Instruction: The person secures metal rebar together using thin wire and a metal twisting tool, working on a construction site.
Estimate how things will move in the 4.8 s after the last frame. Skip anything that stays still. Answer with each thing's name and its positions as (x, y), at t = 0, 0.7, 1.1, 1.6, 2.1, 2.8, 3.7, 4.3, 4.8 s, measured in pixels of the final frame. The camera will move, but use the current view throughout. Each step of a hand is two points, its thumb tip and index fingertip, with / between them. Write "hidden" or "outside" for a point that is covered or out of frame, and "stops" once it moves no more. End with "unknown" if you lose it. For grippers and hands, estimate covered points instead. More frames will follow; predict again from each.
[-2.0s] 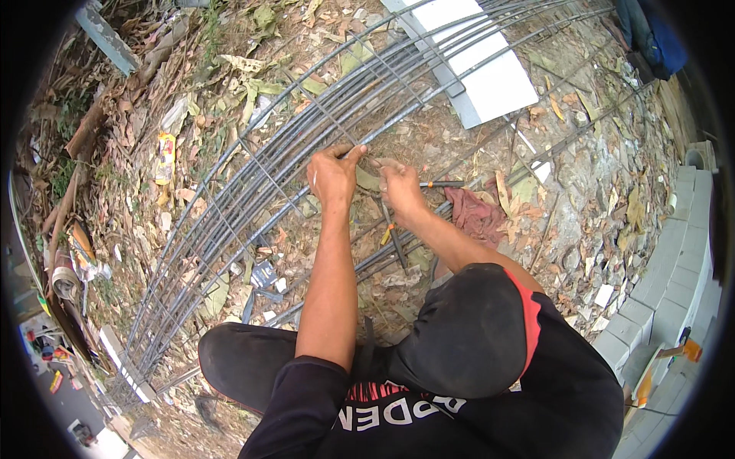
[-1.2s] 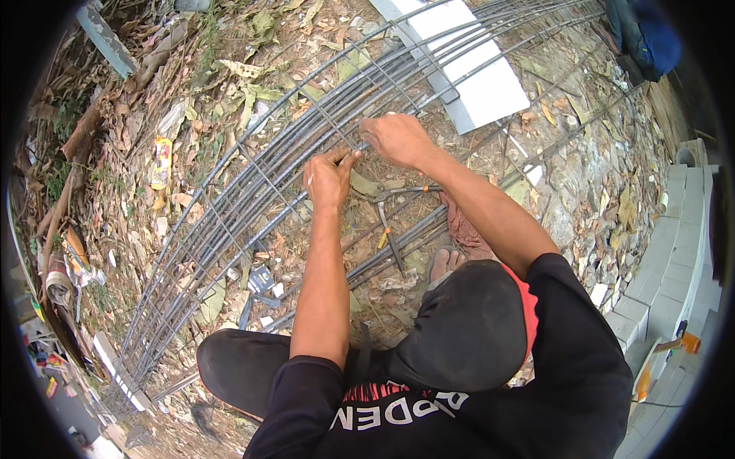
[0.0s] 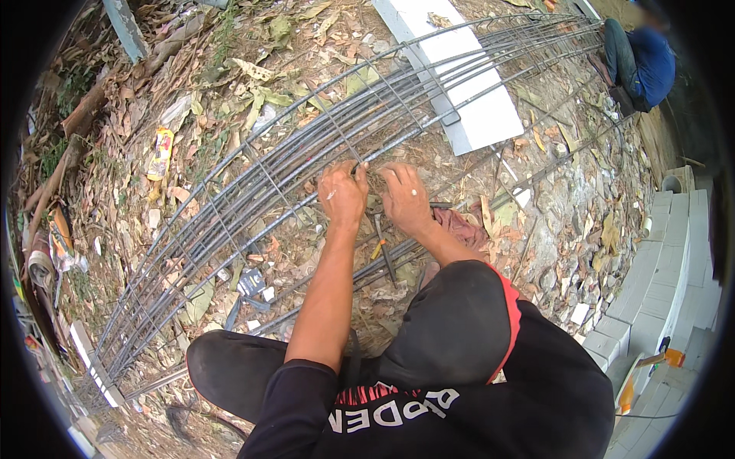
metal tying pliers with orange and black handles: (379, 229) (379, 229) (379, 229) (379, 229) (379, 229) (443, 209) (398, 186) (392, 182) (393, 192)
left hand: (361, 165)/(351, 161) (361, 167)/(357, 160) (358, 163)/(353, 163) (360, 164)/(355, 166) (366, 151)/(361, 166) (361, 147)/(356, 165) stops
right hand: (382, 187)/(377, 169) (368, 184)/(370, 182) (365, 164)/(372, 173) (376, 165)/(383, 162) (391, 204)/(402, 191) (455, 204)/(448, 200) (417, 200)/(409, 187) (413, 191)/(410, 175) (402, 200)/(411, 192)

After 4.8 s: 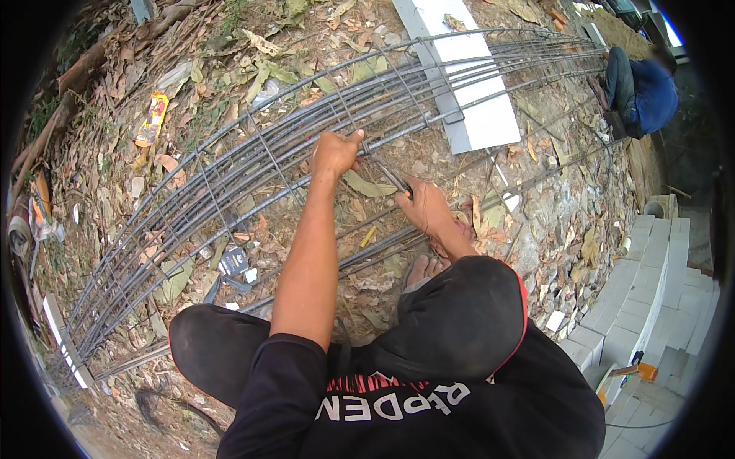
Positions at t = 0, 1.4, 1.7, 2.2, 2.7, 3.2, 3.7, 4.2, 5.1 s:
metal tying pliers with orange and black handles: (396, 180) (389, 184) (394, 194) (397, 179) (404, 188) (397, 191) (415, 204) (429, 207) (429, 207)
left hand: (363, 131)/(359, 154) (358, 132)/(346, 154) (359, 132)/(353, 159) (361, 131)/(350, 154) (361, 133)/(352, 160) (360, 131)/(353, 157) (361, 133)/(351, 154) (292, 188)/(274, 191) (314, 183)/(303, 182)
right hand: (399, 191)/(408, 184) (394, 203)/(406, 189) (391, 196)/(396, 204) (404, 196)/(415, 183) (405, 204)/(421, 189) (393, 208)/(406, 198) (421, 210)/(413, 204) (441, 179)/(439, 180) (442, 253)/(435, 248)

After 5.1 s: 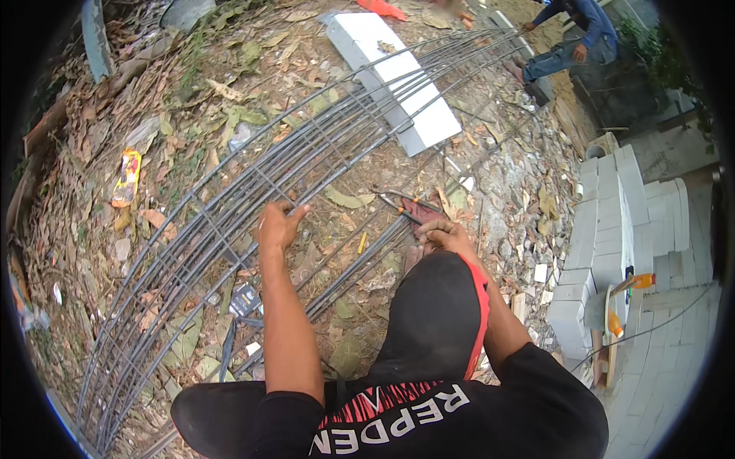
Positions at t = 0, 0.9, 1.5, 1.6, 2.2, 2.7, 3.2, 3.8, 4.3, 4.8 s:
short piece of thin tie wire: (423, 233) (363, 239) (303, 220) (303, 219) (294, 220) (291, 205) (302, 197) hidden hidden hidden
right hand: (427, 233)/(420, 231) (364, 234)/(358, 229) (306, 238)/(297, 240) (302, 236)/(295, 237) (297, 223)/(291, 224) (304, 201)/(297, 197) (309, 195)/(305, 190) (303, 199)/(304, 191) (309, 204)/(314, 206) (293, 180)/(302, 198)

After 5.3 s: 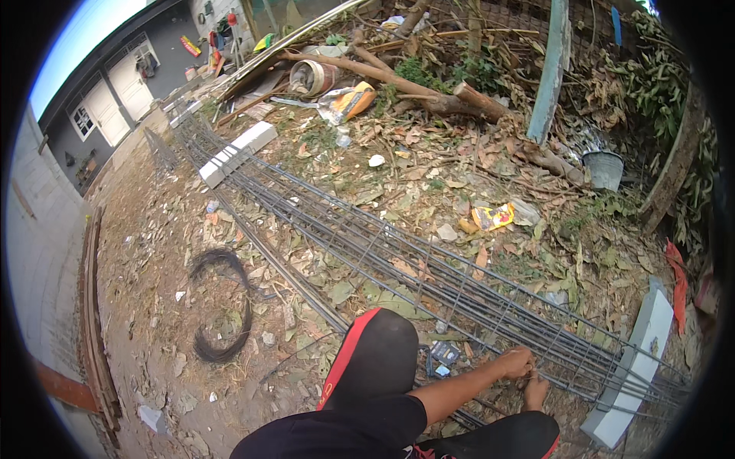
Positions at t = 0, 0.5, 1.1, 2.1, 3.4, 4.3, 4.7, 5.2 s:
metal tying pliers with orange and black handles: (552, 433) (552, 433) (552, 433) (536, 427) (515, 385) (511, 390) stops
left hand: (528, 367)/(527, 365) (527, 364)/(520, 360) (525, 364)/(519, 362) (533, 355)/(517, 359) (528, 353)/(510, 357) (531, 355)/(516, 358) (532, 356)/(518, 358) (538, 358)/(524, 361)
right hand: (535, 367)/(531, 375) (515, 383)/(520, 380) (521, 375)/(516, 380) (524, 431)/(531, 431) (495, 397)/(506, 390) (501, 394)/(500, 390) (499, 403)/(500, 395) (508, 401)/(515, 387)

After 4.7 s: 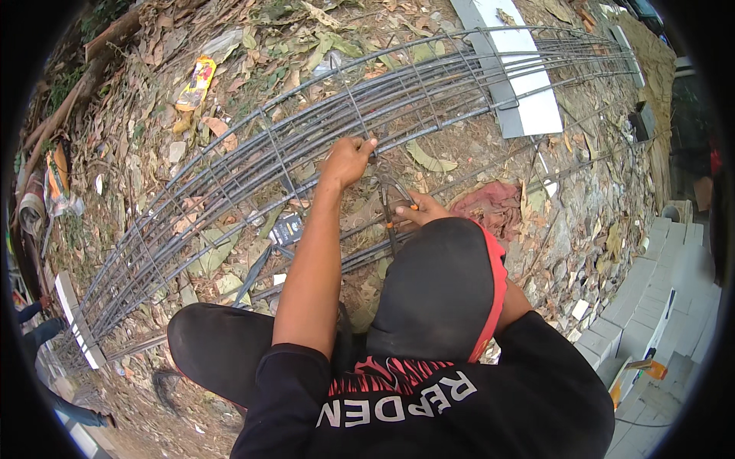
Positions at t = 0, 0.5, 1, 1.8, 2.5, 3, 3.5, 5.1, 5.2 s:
metal tying pliers with orange and black handles: (394, 202) (397, 197) (416, 188) (408, 183) (415, 180) (409, 178) (423, 165) (408, 164) (421, 163)
left hand: (375, 140)/(366, 152) (382, 137)/(375, 151) (386, 137)/(378, 147) (378, 138)/(373, 144) (383, 138)/(376, 144) (381, 138)/(375, 145) (385, 136)/(376, 152) (381, 129)/(373, 150) (391, 129)/(383, 150)
right hand: (399, 209)/(394, 197) (404, 201)/(397, 179) (415, 200)/(412, 173) (420, 202)/(426, 178) (420, 203)/(425, 188) (428, 200)/(418, 165) (437, 177)/(433, 157) (404, 160)/(410, 155) (414, 160)/(419, 156)

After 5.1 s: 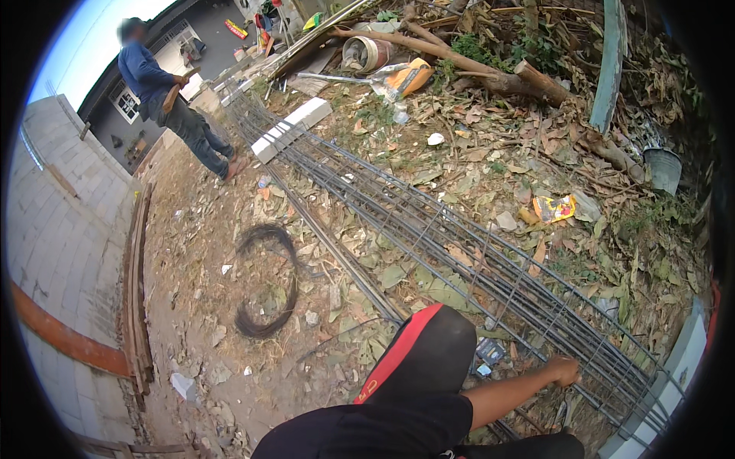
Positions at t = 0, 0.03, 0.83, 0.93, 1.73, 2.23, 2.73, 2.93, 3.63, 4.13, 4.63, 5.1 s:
metal tying pliers with orange and black handles: (563, 407) (566, 415) (546, 412) (542, 408) (567, 441) (557, 442) outside outside (543, 455) stops
short piece of thin tie wire: hidden hidden hidden hidden hidden hidden hidden hidden (571, 432) (554, 427) (524, 357) (525, 354)
left hand: (579, 375)/(562, 379) (581, 381)/(563, 385) (577, 380)/(561, 381) (577, 381)/(561, 382) (588, 410)/(582, 400) (558, 424)/(549, 422) (524, 426)/(519, 423) (529, 424)/(523, 423) (578, 433)/(567, 434) (552, 417)/(554, 411) (545, 341)/(536, 340) (552, 339)/(535, 337)
right hand: (564, 404)/(567, 405) (565, 410)/(569, 411) (556, 433)/(564, 430) (553, 439)/(561, 435) (552, 451)/(565, 444) (558, 444)/(565, 441) (542, 430)/(547, 437) (545, 430)/(549, 437) (570, 447)/(573, 444) (554, 439)/(550, 440) (511, 376)/(508, 376) (525, 363)/(526, 362)

